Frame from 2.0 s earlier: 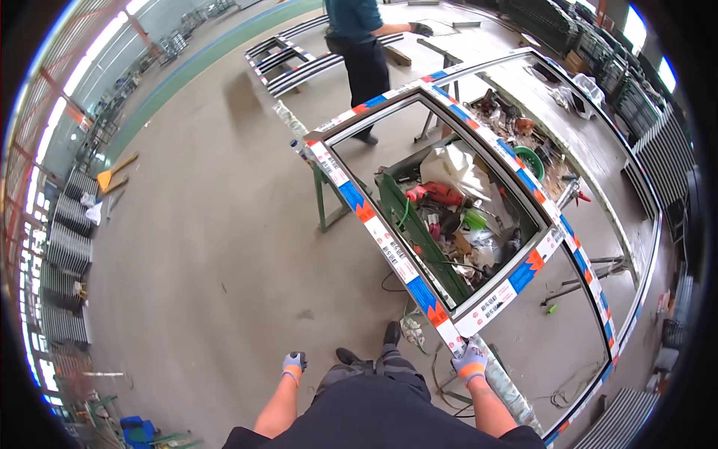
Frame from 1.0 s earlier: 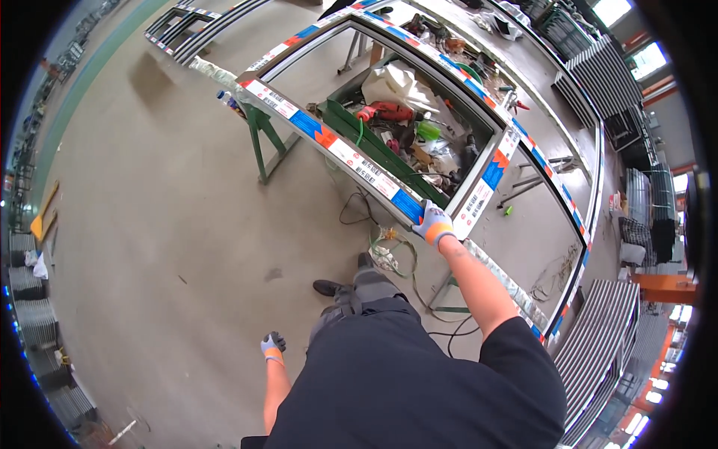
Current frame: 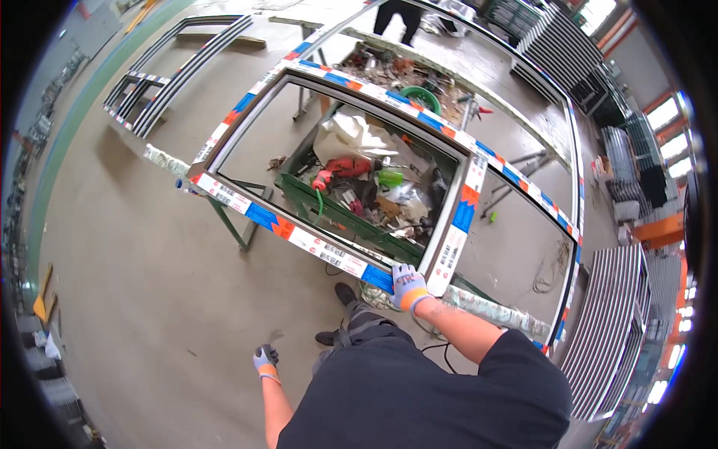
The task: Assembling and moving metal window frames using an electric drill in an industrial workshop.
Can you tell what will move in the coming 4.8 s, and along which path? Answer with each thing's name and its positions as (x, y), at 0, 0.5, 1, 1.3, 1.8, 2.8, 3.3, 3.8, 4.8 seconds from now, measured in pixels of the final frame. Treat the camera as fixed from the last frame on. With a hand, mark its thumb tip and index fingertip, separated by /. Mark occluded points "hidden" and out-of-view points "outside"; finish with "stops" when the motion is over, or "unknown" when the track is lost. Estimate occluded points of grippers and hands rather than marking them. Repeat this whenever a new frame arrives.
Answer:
taped metal window frame: (466, 140) (438, 132) (400, 110) (339, 74) (211, 49) (137, 46) (127, 52) (130, 48) (132, 59)
left hand: (267, 343)/(268, 345) (294, 392)/(295, 393) (249, 407)/(252, 411) (180, 367)/(182, 370) (141, 336)/(142, 341) (77, 228)/(78, 234) (71, 185)/(71, 191) (71, 157)/(70, 161) (112, 96)/(115, 93)
right hand: (395, 293)/(400, 274) (403, 293)/(408, 268) (397, 274)/(401, 245) (347, 241)/(350, 211) (206, 178)/(215, 153) (125, 107)/(131, 99) (115, 95)/(121, 88) (115, 91)/(119, 87) (114, 103)/(120, 97)

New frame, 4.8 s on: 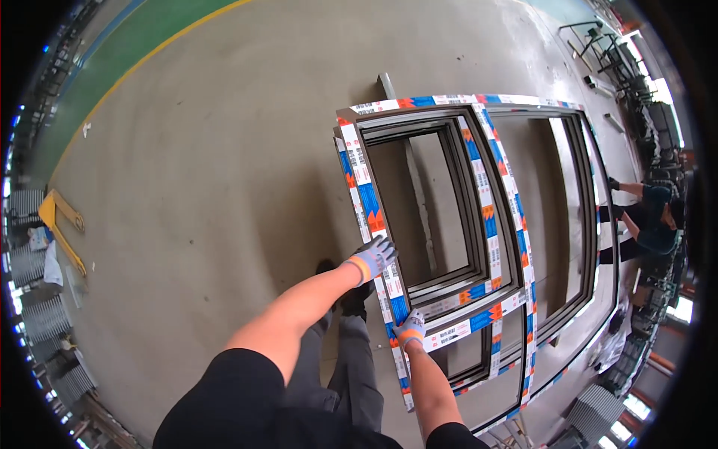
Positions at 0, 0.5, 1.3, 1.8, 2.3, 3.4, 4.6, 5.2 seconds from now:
taped metal window frame: (527, 269) (524, 262) (515, 255) stops
left hand: (384, 263)/(393, 252) (382, 253)/(388, 246) (357, 332)/(361, 320) (421, 357)/(420, 349) (404, 431)/(410, 422) outside outside outside
right hand: (395, 327)/(414, 314) (397, 327)/(410, 316) (405, 376)/(411, 374) (273, 421)/(265, 417) (278, 436)/(274, 431) outside outside outside

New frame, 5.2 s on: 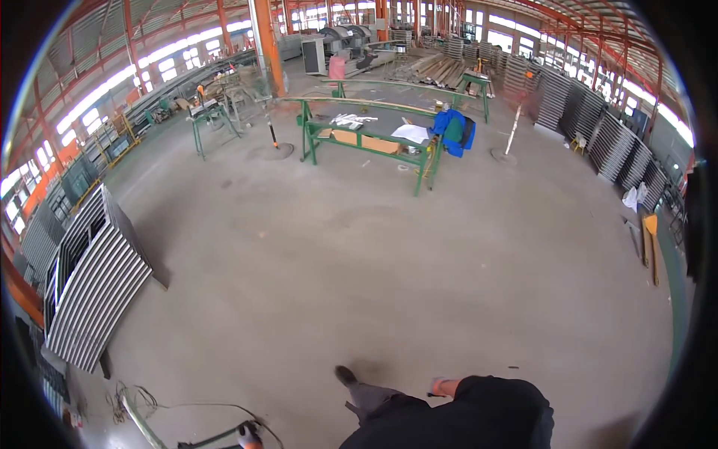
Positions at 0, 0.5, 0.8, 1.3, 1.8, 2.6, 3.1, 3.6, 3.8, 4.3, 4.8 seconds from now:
taped metal window frame: (74, 247) (74, 247) (74, 247) (74, 247) (74, 247) (73, 232) (73, 237) (80, 241) stops
left hand: (247, 425)/(248, 422) (276, 424)/(280, 426) (244, 391)/(249, 394) (144, 280)/(146, 283) (135, 273)/(136, 278) (117, 219)/(113, 224) (115, 222)/(114, 227) stops
right hand: (428, 394)/(432, 391) (284, 287)/(288, 287) (248, 269)/(250, 271) (259, 277)/(262, 281) (196, 219)/(196, 223) (169, 214)/(171, 214) (115, 212)/(107, 213) (108, 219)/(107, 221) (106, 219)/(106, 220) (107, 219)/(108, 221) (109, 227)/(109, 231)

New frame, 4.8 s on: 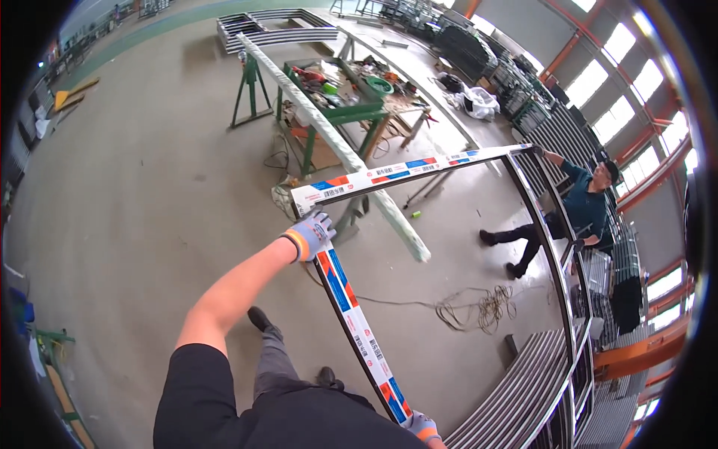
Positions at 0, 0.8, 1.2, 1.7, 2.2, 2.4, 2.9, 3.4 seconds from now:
taped metal window frame: (477, 275) (490, 265) (494, 261) (508, 253) (486, 228) (488, 227) (488, 250) (502, 317)
left hand: (316, 250)/(330, 236) (351, 290)/(356, 274) (359, 296)/(362, 278) (351, 288)/(354, 274) (316, 257)/(320, 242) (319, 257)/(325, 244) (320, 252)/(328, 236) (419, 355)/(432, 349)
right hand: (401, 425)/(408, 421) (429, 406)/(434, 398) (437, 399)/(440, 390) (436, 378)/(437, 369) (406, 345)/(406, 338) (407, 346)/(411, 338) (354, 425)/(355, 428) (307, 447)/(305, 448)

